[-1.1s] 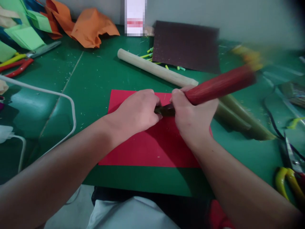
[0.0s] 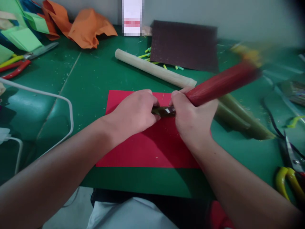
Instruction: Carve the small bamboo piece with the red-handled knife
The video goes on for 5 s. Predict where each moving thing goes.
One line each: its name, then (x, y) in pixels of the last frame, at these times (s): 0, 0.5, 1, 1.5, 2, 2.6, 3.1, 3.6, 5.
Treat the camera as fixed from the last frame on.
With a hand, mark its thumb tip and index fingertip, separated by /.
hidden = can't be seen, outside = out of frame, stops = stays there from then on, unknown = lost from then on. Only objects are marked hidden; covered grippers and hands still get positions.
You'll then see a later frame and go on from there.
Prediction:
red-handled carving knife: (214, 87) (215, 86) (223, 88) (255, 93) (226, 96) (220, 94) (218, 95) (220, 95) (218, 92)
small dark green bamboo piece: (159, 111) (159, 111) (160, 111) (166, 115) (162, 115) (162, 115) (162, 115) (162, 115) (159, 112)
right hand: (175, 93)/(176, 99) (175, 95)/(175, 101) (178, 93)/(179, 102) (196, 85)/(193, 99) (178, 97)/(181, 104) (177, 96)/(181, 103) (175, 98)/(179, 107) (176, 97)/(179, 106) (176, 91)/(177, 100)

